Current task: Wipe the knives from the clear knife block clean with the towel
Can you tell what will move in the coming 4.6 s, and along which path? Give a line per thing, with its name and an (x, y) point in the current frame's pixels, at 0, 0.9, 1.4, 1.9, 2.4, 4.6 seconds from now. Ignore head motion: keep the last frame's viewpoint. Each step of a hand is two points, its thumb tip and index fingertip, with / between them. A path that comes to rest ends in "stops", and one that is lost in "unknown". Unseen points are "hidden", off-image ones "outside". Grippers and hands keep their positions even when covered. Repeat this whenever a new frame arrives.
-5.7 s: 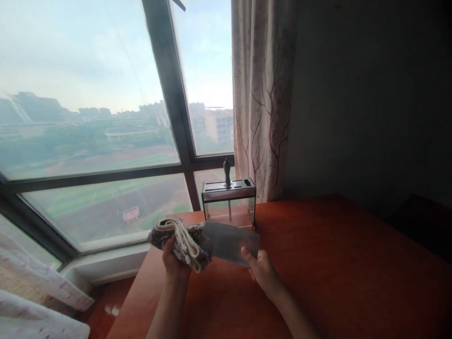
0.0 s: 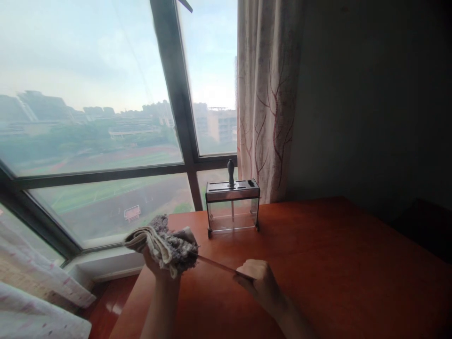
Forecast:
cleaver with black handle: (212, 264) (228, 259) (232, 261) (233, 260) (228, 260) (222, 251)
right hand: (235, 278)/(243, 287) (240, 269)/(233, 262) (238, 268)/(232, 261) (238, 265)/(233, 260) (236, 272)/(231, 264) (236, 264)/(240, 287)

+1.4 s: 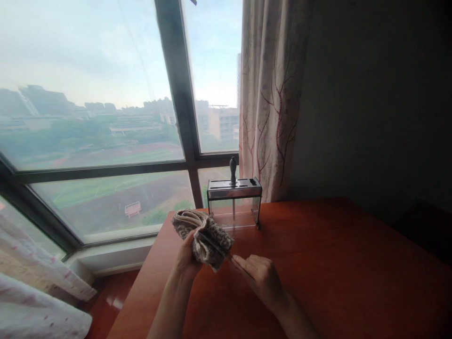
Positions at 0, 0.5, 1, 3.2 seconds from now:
cleaver with black handle: (232, 259) (234, 257) (228, 258) (222, 249)
right hand: (238, 266)/(232, 259) (239, 263)/(233, 258) (237, 270)/(231, 262) (237, 262)/(241, 285)

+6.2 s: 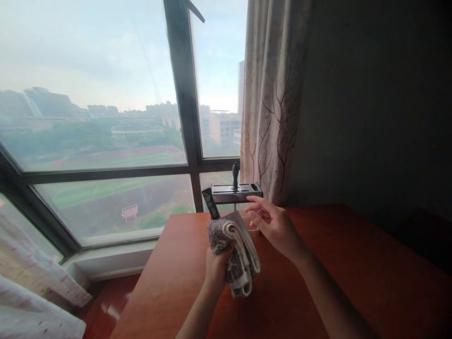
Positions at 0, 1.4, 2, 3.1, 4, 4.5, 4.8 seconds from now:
cleaver with black handle: hidden (228, 220) (237, 167) (224, 166) (222, 188) (221, 205) (221, 205)
right hand: (252, 213)/(247, 201) (216, 215)/(215, 199) (225, 132)/(230, 113) (213, 136)/(217, 117) (207, 163)/(209, 152) (211, 180)/(214, 172) (211, 179)/(214, 168)

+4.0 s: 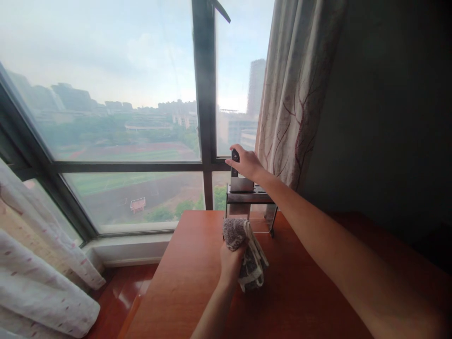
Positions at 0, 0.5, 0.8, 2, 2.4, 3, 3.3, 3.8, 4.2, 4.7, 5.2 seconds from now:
gray patterned towel: (244, 250) (245, 250) (245, 251) hidden hidden hidden (241, 250) (233, 243) (230, 244) (216, 240) (212, 237)
cleaver with black handle: (241, 186) (238, 203) stops
honing steel with black handle: (262, 192) (262, 192) (262, 192) (255, 183) (262, 158) (274, 153) (279, 183) (252, 237) (241, 244) (241, 258) (242, 261)
right hand: (227, 161)/(229, 150) (230, 178)/(232, 170) (230, 177)/(233, 167) (251, 171)/(253, 163) (258, 142)/(260, 133) (263, 127)/(267, 120) (281, 168)/(288, 162) (264, 249)/(270, 246) (257, 259)/(253, 263) (251, 266)/(246, 277) (250, 269)/(242, 274)

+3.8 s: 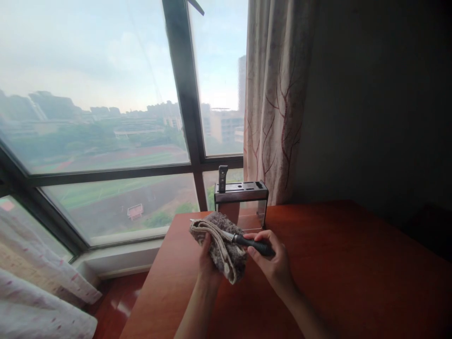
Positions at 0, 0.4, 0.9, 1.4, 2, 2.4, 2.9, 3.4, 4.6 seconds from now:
gray patterned towel: (221, 245) (218, 245) (205, 243) (201, 240) (208, 242) (195, 242) (212, 240) (214, 239) (223, 241)
honing steel with black handle: (234, 238) (226, 246) (226, 260) (227, 262) (229, 260) (223, 264) (231, 255) (228, 247) (232, 245)
left hand: (212, 234)/(221, 229) (214, 234)/(215, 230) (194, 232)/(197, 226) (191, 234)/(193, 225) (201, 233)/(205, 227) (188, 237)/(192, 228) (207, 233)/(211, 226) (217, 232)/(213, 226) (222, 235)/(224, 231)
right hand: (250, 248)/(256, 244) (246, 259)/(244, 262) (240, 266)/(237, 277) (239, 269)/(232, 275) (241, 269)/(234, 272) (237, 274)/(229, 272) (243, 268)/(237, 261) (246, 265)/(240, 256) (251, 257)/(247, 255)

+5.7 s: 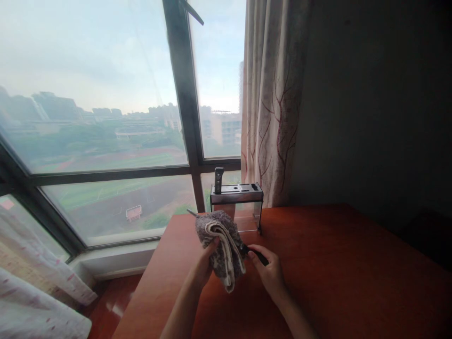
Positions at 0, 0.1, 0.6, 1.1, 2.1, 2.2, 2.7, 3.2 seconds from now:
gray patterned towel: (222, 247) (227, 250) (221, 246) (207, 240) (230, 253) stops
honing steel with black handle: (233, 240) (235, 240) (230, 241) (229, 249) (230, 240) stops
left hand: (219, 239)/(221, 235) (224, 242)/(225, 237) (219, 238)/(221, 235) (192, 229)/(204, 225) (231, 242)/(232, 236) (232, 243)/(232, 236) (234, 245)/(232, 238) (233, 244)/(234, 241)
right hand: (251, 252)/(247, 248) (251, 251)/(247, 248) (246, 256)/(243, 250) (243, 260)/(239, 254) (249, 257)/(244, 250) (247, 257)/(244, 250) (246, 253)/(242, 249) (248, 259)/(241, 247)

